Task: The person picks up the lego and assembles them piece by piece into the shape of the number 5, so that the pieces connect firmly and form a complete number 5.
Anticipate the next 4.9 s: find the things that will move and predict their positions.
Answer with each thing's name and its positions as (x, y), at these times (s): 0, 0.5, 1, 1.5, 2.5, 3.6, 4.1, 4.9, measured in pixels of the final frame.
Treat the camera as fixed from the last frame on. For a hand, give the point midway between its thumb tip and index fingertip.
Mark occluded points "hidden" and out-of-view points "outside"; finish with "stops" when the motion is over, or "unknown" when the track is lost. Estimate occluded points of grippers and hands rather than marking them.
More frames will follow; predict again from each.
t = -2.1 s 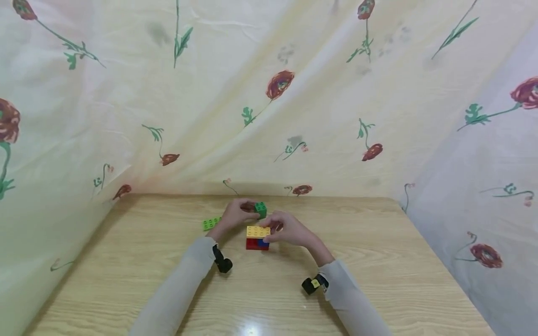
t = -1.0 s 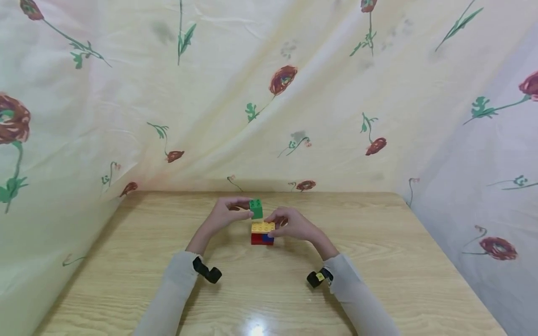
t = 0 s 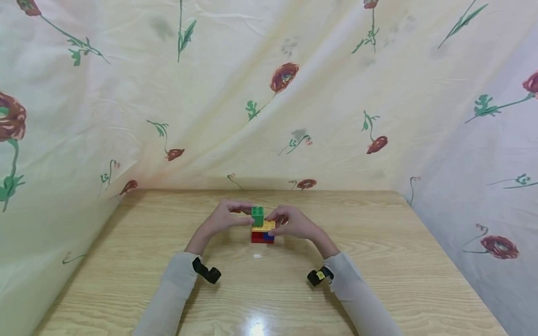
left hand: (264, 215) (263, 216) (265, 220) (265, 220) (266, 220) (266, 221) (267, 223) (266, 227)

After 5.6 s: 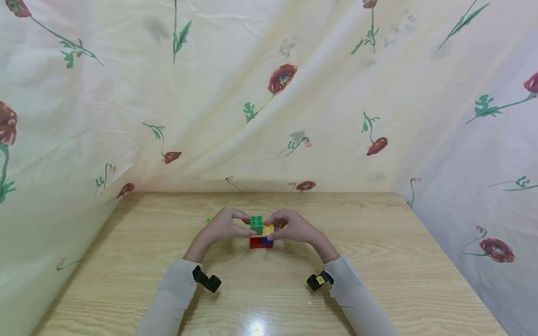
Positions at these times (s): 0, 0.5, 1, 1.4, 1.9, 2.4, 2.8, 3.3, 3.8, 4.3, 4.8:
left hand: (265, 230) (265, 228) (265, 228) (265, 228) (265, 228) (264, 228) (267, 225) (268, 218) (264, 214) (232, 198) (219, 215)

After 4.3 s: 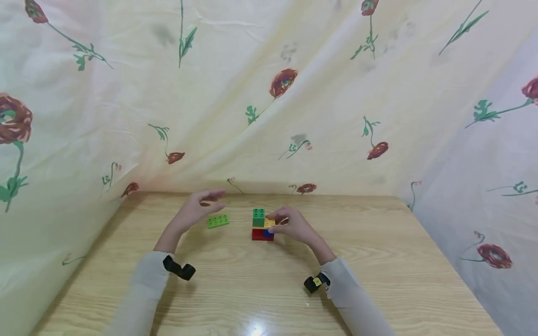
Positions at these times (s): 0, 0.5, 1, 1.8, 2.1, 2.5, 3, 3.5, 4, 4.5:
lime green flat lego plate: (218, 221) (218, 221) (220, 219) (218, 219) (218, 218) (220, 209) (249, 194) (262, 205) (264, 208) (265, 209)
left hand: (234, 199) (221, 216) (223, 222) (222, 224) (220, 222) (224, 214) (252, 202) (267, 210) stops

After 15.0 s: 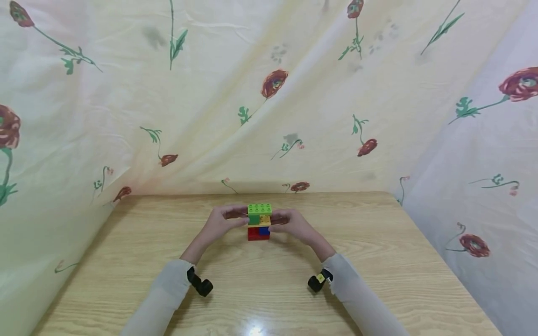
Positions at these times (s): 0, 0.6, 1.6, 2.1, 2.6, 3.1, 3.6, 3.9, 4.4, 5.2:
green square lego brick: (254, 219) (254, 212) (252, 208) (252, 210) stops
lime green flat lego plate: (260, 209) (260, 201) (258, 198) (257, 202) (256, 204) (257, 205) stops

